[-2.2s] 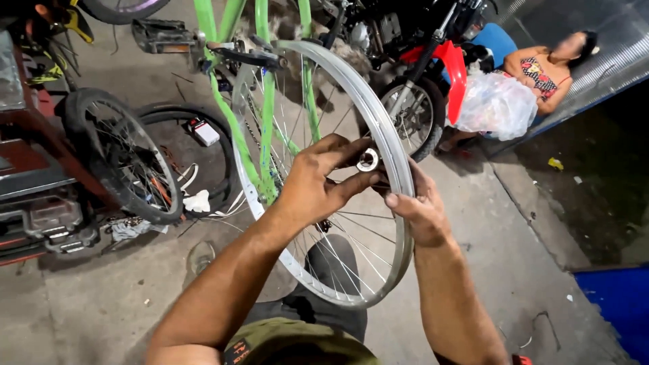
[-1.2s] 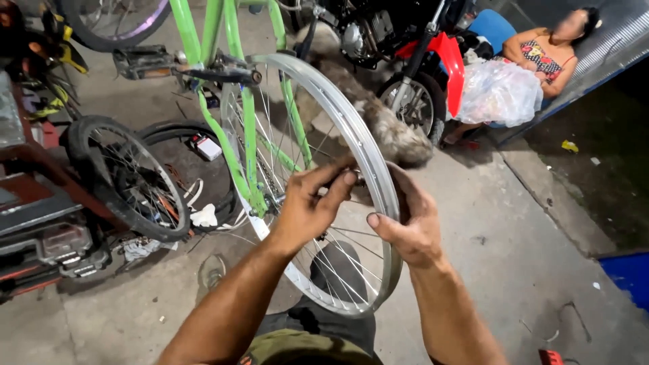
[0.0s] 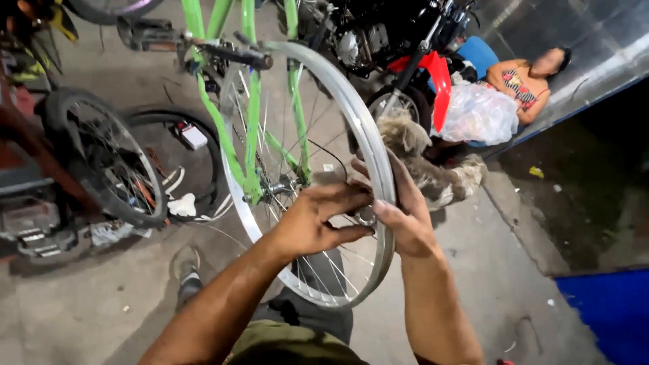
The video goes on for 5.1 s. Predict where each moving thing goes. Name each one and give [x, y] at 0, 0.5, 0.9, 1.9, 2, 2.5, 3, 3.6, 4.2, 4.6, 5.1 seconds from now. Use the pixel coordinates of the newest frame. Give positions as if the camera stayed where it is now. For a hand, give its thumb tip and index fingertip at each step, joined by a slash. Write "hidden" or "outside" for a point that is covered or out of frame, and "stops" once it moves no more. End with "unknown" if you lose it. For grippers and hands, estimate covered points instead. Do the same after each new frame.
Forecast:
round metal spoke wrench: [365, 214] [360, 167] [364, 167] [364, 174] [365, 176] [359, 217] [357, 161] [359, 176] [367, 189] [347, 181] [354, 160]
silver tireless bicycle wheel: [306, 177] [304, 178] [299, 177] [300, 179] [298, 180] [290, 177] [297, 172] [299, 172] [300, 176] [295, 175] [305, 177]
left hand: [377, 229]/[377, 198] [366, 188]/[360, 154] [365, 184]/[364, 161] [362, 163]/[370, 158] [365, 161]/[371, 167] [369, 242]/[371, 200] [361, 182]/[359, 147] [362, 180]/[366, 161] [377, 195]/[376, 174] [358, 204]/[343, 167] [355, 175]/[354, 144]
right hand: [372, 206]/[377, 144] [389, 209]/[390, 173] [379, 213]/[397, 156] [390, 214]/[400, 170] [389, 216]/[401, 170] [378, 193]/[365, 153] [384, 197]/[383, 165] [377, 206]/[390, 159] [368, 215]/[390, 155] [374, 200]/[367, 148] [393, 216]/[403, 167]

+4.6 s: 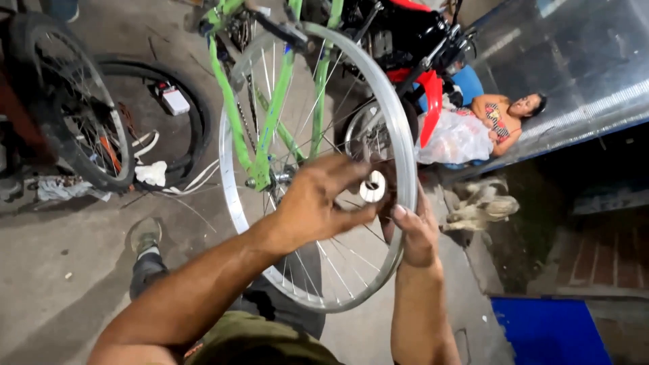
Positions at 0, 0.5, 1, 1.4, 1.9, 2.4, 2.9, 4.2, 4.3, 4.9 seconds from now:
round metal spoke wrench: [372, 187] [383, 167] [384, 169] [382, 173] [378, 209] [383, 158] [383, 158] [383, 211] [373, 198] [381, 161]
left hand: [379, 211]/[371, 172] [383, 182]/[385, 150] [387, 157]/[371, 188] [382, 160]/[389, 154] [389, 228]/[399, 191] [389, 173]/[380, 148] [380, 158]/[382, 141] [388, 229]/[399, 195] [373, 219]/[384, 183] [380, 180]/[386, 151]
right hand: [394, 209]/[389, 155] [396, 226]/[411, 179] [389, 223]/[407, 170] [390, 221]/[412, 171] [397, 181]/[394, 132] [395, 190]/[404, 134] [394, 197]/[415, 140] [392, 200]/[387, 146] [395, 201]/[389, 158] [382, 220]/[385, 185]

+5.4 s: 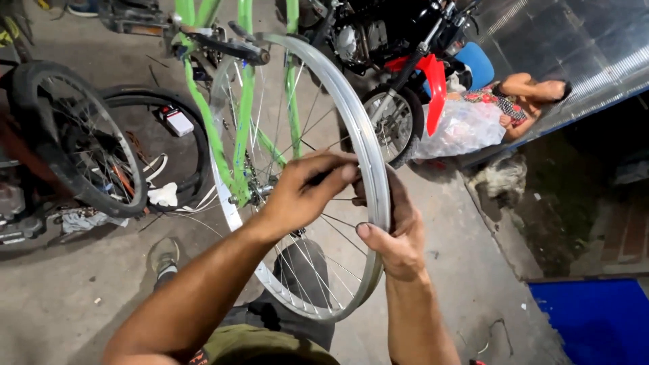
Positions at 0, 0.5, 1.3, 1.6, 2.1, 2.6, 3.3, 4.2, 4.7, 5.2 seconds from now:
round metal spoke wrench: [356, 172] [357, 195] [352, 167] [348, 166] [354, 176] [350, 215] [349, 170] [353, 190] [343, 193] [351, 164]
silver tireless bicycle wheel: [296, 179] [297, 183] [295, 178] [282, 180] [285, 181] [282, 178] [294, 185] [289, 186] [285, 184] [291, 180]
left hand: [363, 169]/[370, 167] [369, 201]/[366, 186] [360, 187]/[356, 152] [352, 168]/[354, 157] [350, 166]/[360, 155] [360, 234]/[360, 195] [351, 189]/[351, 156] [362, 174]/[355, 197] [352, 217]/[349, 179] [356, 185]/[355, 150]
right hand: [360, 229]/[383, 163] [364, 250]/[379, 177] [383, 214]/[388, 176] [361, 216]/[381, 154] [370, 220]/[387, 163] [380, 211]/[377, 154] [376, 225]/[383, 174] [363, 251]/[388, 184] [364, 179]/[356, 120] [376, 207]/[373, 181]

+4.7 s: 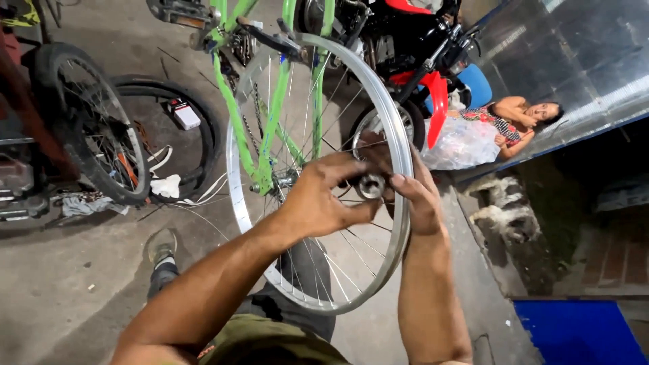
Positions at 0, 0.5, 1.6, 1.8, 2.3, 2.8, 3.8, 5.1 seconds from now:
round metal spoke wrench: [371, 186] [378, 160] [380, 170] [382, 180] [369, 151] [369, 140] [379, 185] [371, 155]
silver tireless bicycle wheel: [315, 174] [315, 174] [322, 172] [323, 173] [318, 176] [316, 182] [322, 173] [329, 181]
left hand: [378, 208]/[378, 173] [382, 180]/[383, 148] [381, 161]/[384, 155] [387, 180]/[385, 173] [374, 173]/[369, 136] [379, 159]/[367, 126] [371, 187]/[379, 175] [379, 174]/[376, 140]
right hand: [393, 174]/[385, 121] [395, 203]/[391, 180] [390, 212]/[405, 165] [387, 221]/[407, 166] [395, 170]/[381, 144] [398, 211]/[396, 167] [385, 243]/[401, 188] [367, 200]/[381, 149]

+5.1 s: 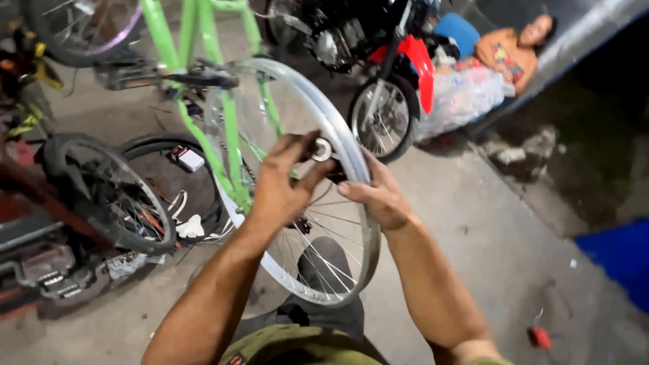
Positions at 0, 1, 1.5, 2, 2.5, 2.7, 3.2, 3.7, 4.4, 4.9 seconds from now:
round metal spoke wrench: [320, 149] [319, 154] [320, 156] [320, 162] [323, 158] [323, 161] [314, 150] [303, 184] [338, 180] [336, 181]
silver tireless bicycle wheel: [292, 185] [313, 187] [300, 189] [298, 188] [295, 186] [287, 189] [285, 190] [284, 186] [282, 179] [279, 182]
left hand: [333, 164]/[321, 134] [330, 167]/[321, 139] [331, 169]/[323, 152] [326, 139]/[325, 161] [330, 164]/[325, 139] [319, 149]/[324, 147] [335, 163]/[320, 133] [317, 198]/[306, 167] [349, 193]/[334, 170] [342, 186]/[343, 167]
right hand: [331, 192]/[334, 140] [330, 195]/[328, 156] [333, 193]/[333, 145] [331, 197]/[337, 150] [336, 194]/[348, 139] [332, 194]/[349, 139] [310, 133]/[305, 85] [358, 229]/[368, 171] [369, 228]/[383, 170] [360, 232]/[374, 161]

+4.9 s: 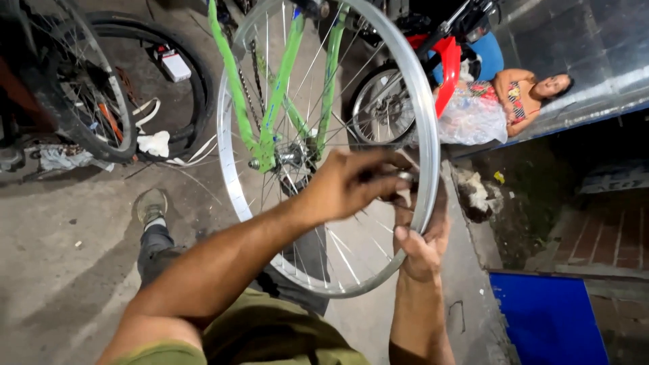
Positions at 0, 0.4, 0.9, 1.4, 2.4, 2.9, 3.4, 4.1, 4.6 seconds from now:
round metal spoke wrench: [405, 178] [405, 183] [403, 175] [401, 152] [406, 150] [404, 157] [398, 154] [390, 161] [401, 190]
silver tireless bicycle wheel: [322, 147] [322, 148] [324, 149] [327, 143] [329, 146] [329, 145] [340, 148] [332, 157] [330, 148]
left hand: [411, 187]/[416, 166] [406, 196]/[414, 164] [417, 158]/[421, 161] [398, 174]/[407, 146] [405, 158]/[411, 140] [411, 174]/[417, 136] [402, 138]/[405, 139] [406, 186]/[396, 142] [408, 209]/[401, 184]
right hand: [396, 234]/[435, 167] [397, 229]/[427, 177] [407, 217]/[438, 165] [417, 150]/[408, 116] [405, 201]/[437, 131] [405, 197]/[418, 152] [404, 196]/[434, 142] [404, 143]/[412, 76] [395, 229]/[428, 166]

